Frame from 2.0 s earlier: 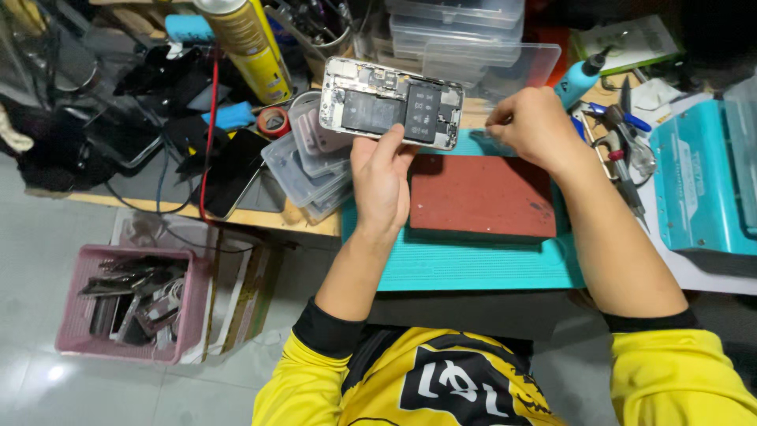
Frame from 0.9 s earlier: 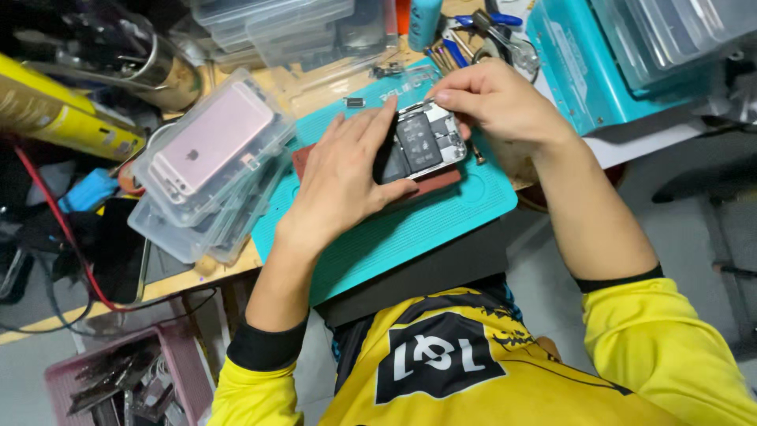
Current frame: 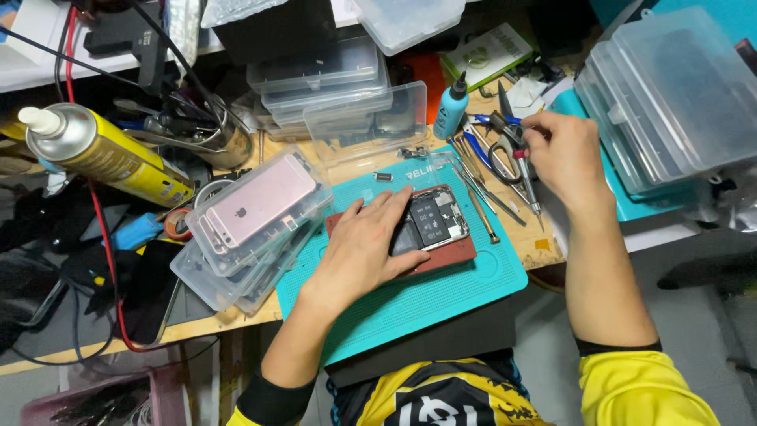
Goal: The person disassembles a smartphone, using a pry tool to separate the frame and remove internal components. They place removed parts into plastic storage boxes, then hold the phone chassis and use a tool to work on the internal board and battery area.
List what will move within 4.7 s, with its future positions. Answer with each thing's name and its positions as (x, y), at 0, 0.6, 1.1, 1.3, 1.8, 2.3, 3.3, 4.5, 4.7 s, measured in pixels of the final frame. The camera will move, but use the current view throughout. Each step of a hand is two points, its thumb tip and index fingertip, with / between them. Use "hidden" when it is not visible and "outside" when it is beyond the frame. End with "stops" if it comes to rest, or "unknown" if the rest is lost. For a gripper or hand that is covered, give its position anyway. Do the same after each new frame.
opened smartphone chassis: (420, 224) (407, 222) (382, 214) (411, 215) (403, 220) (397, 219) (410, 222) (398, 216) (398, 217)
black L-shaped phone battery: (422, 226) (407, 225) (382, 216) (414, 216) (409, 224) (405, 225) (414, 226) (393, 226) (390, 230)
brass precision screwdriver: (483, 215) (483, 215) (470, 203) (485, 190) (499, 154) (407, 191) (461, 225) stops
curved metal tweezers: (475, 189) (475, 189) (475, 189) (475, 189) (475, 189) (472, 183) (467, 174) (388, 232) (387, 230)
left hand: (424, 258)/(406, 186) (408, 255)/(397, 182) (388, 245)/(368, 172) (414, 245)/(406, 172) (380, 255)/(356, 188) (375, 261)/(345, 196) (395, 257)/(376, 187) (374, 253)/(348, 204) (376, 253)/(349, 201)
right hand: (528, 133)/(524, 123) (504, 163)/(507, 156) (476, 211)/(486, 202) (482, 199)/(477, 178) (499, 154)/(487, 144) (422, 178)/(410, 182) (472, 178)/(479, 173) (390, 225)/(388, 214) (389, 224)/(389, 214)

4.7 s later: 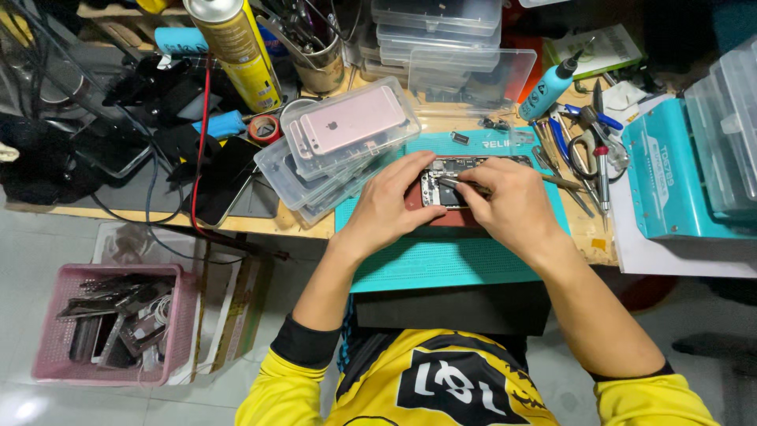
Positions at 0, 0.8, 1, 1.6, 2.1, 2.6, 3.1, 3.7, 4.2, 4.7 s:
black L-shaped phone battery: (461, 193) (483, 188) (484, 189) (488, 189) (489, 189) (499, 187) (502, 185) (504, 186) (506, 178) (512, 169)
curved metal tweezers: (468, 186) (497, 115) (493, 119) (552, 159) (529, 173) (562, 174) (553, 198) (541, 207) (528, 235) (545, 204)
left hand: (441, 212)/(430, 155) (442, 214)/(430, 147) (447, 214)/(439, 148) (451, 216)/(462, 143) (453, 217)/(464, 145) (481, 212)/(489, 173) (483, 204)/(488, 195) (488, 200)/(483, 189) (488, 202)/(481, 183) (495, 177)/(482, 175)
right hand: (461, 187)/(464, 179) (494, 116)/(492, 109) (497, 132)/(484, 113) (532, 162)/(535, 147) (524, 179)/(524, 164) (571, 163)/(585, 160) (552, 193)/(555, 185) (540, 213)/(539, 199) (522, 231)/(528, 224) (534, 198)/(546, 193)

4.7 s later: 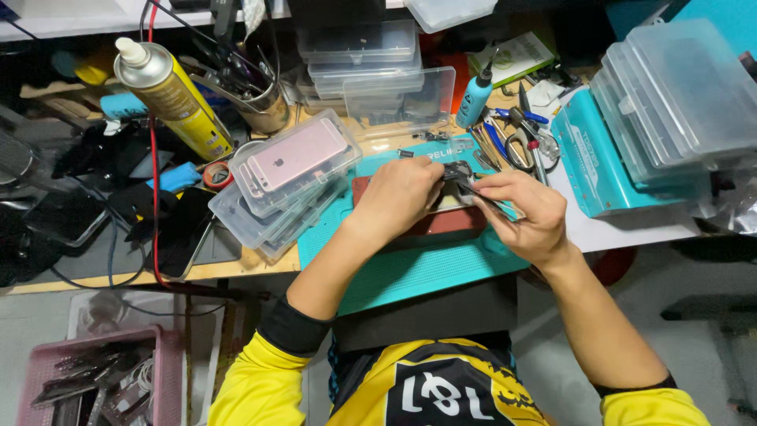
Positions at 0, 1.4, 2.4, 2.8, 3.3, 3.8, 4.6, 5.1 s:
opened smartphone chassis: (440, 189) (426, 220) (430, 198) (419, 136) (409, 155) (405, 145) (418, 162) (421, 160)
black L-shaped phone battery: (453, 174) (421, 155) (402, 146) stops
curved metal tweezers: (487, 201) (473, 103) (446, 135) (480, 98) (445, 100) (458, 108) (520, 171) (482, 184)
left hand: (441, 184)/(430, 184) (413, 166)/(411, 167) (407, 231)/(411, 158) (421, 156)/(384, 112) (410, 151)/(416, 135) (413, 149)/(409, 126) (416, 162)/(416, 127) (426, 162)/(438, 133)
right hand: (476, 197)/(484, 191) (463, 153)/(466, 146) (449, 177)/(446, 171) (467, 145)/(465, 142) (472, 157)/(464, 131) (471, 166)/(469, 143) (516, 177)/(523, 167) (494, 190)/(491, 179)

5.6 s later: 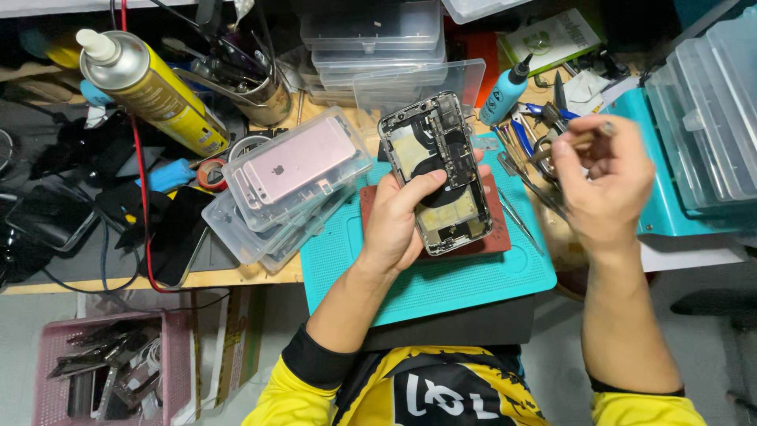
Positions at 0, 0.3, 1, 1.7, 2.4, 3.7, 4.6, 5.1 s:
opened smartphone chassis: (434, 174) (432, 177) (429, 177) (427, 176) (422, 152) (414, 165) (416, 166) (417, 160)
brass precision screwdriver: (572, 142) (524, 163) (521, 166) (518, 164) (505, 146) (506, 155) (509, 155) (499, 149)
left hand: (440, 172)/(463, 144) (440, 174)/(462, 148) (438, 176)/(461, 153) (435, 173)/(457, 151) (436, 152)/(442, 137) (429, 151)/(446, 139) (431, 158)/(444, 145) (432, 157)/(439, 144)
right hand: (557, 134)/(573, 122) (524, 160)/(545, 155) (518, 163)/(538, 156) (514, 162)/(534, 154) (503, 148)/(509, 138) (493, 150)/(507, 145) (494, 148)/(510, 141) (480, 166)/(499, 139)

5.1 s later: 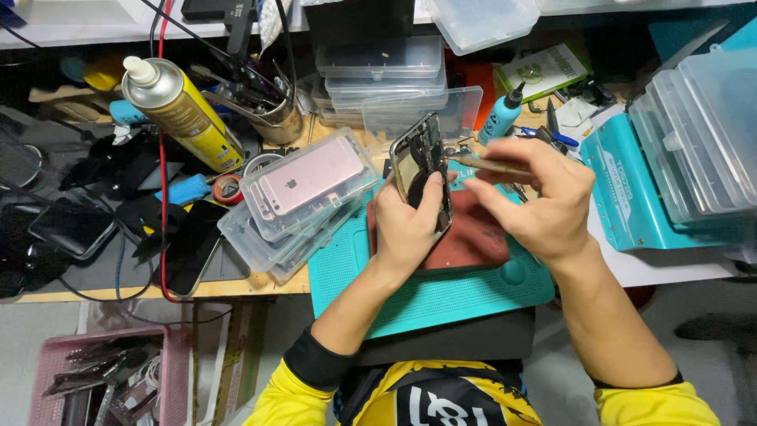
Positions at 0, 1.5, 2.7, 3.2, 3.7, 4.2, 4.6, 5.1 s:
opened smartphone chassis: (421, 178) (442, 199) (424, 189) (424, 190) (418, 189) (378, 187) (385, 189) (399, 181)
brass precision screwdriver: (497, 167) (494, 146) (488, 139) (488, 142) (486, 142) (501, 113) (465, 131) (495, 144)
left hand: (436, 175)/(442, 164) (450, 177)/(461, 164) (427, 170)/(448, 164) (426, 169)/(442, 158) (427, 171)/(439, 155) (377, 170)/(395, 155) (384, 172)/(401, 162) (400, 162)/(418, 150)
right hand: (480, 183)/(497, 158) (473, 150)/(497, 103) (465, 148)/(505, 99) (464, 156)/(504, 100) (457, 160)/(502, 100) (486, 120)/(488, 109) (460, 139)/(464, 139) (481, 150)/(503, 128)

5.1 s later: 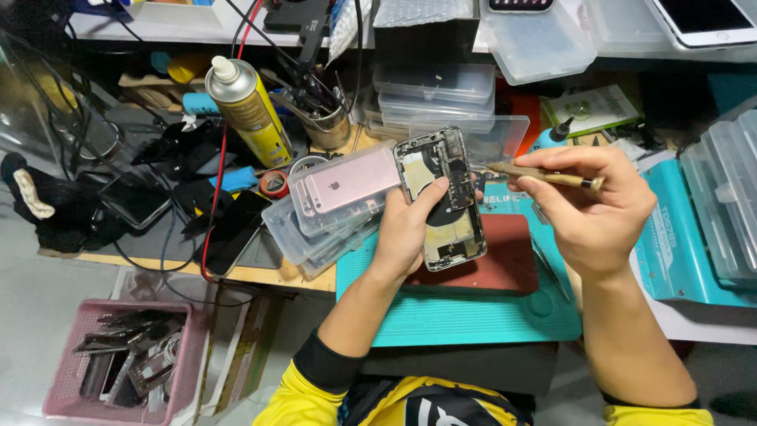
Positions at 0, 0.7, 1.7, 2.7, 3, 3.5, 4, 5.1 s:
opened smartphone chassis: (440, 199) (435, 200) (458, 211) (457, 217) stops
brass precision screwdriver: (542, 175) (522, 201) hidden hidden hidden hidden hidden hidden
curved metal tweezers: (549, 267) (549, 267) (540, 237) (510, 214) stops
left hand: (443, 180)/(462, 172) (431, 183)/(457, 166) (460, 195)/(469, 184) (470, 209)/(474, 195) stops
right hand: (527, 179)/(553, 161) (512, 201)/(519, 190) (541, 248)/(550, 248) (513, 219)/(511, 202) (510, 218)/(511, 201) stops

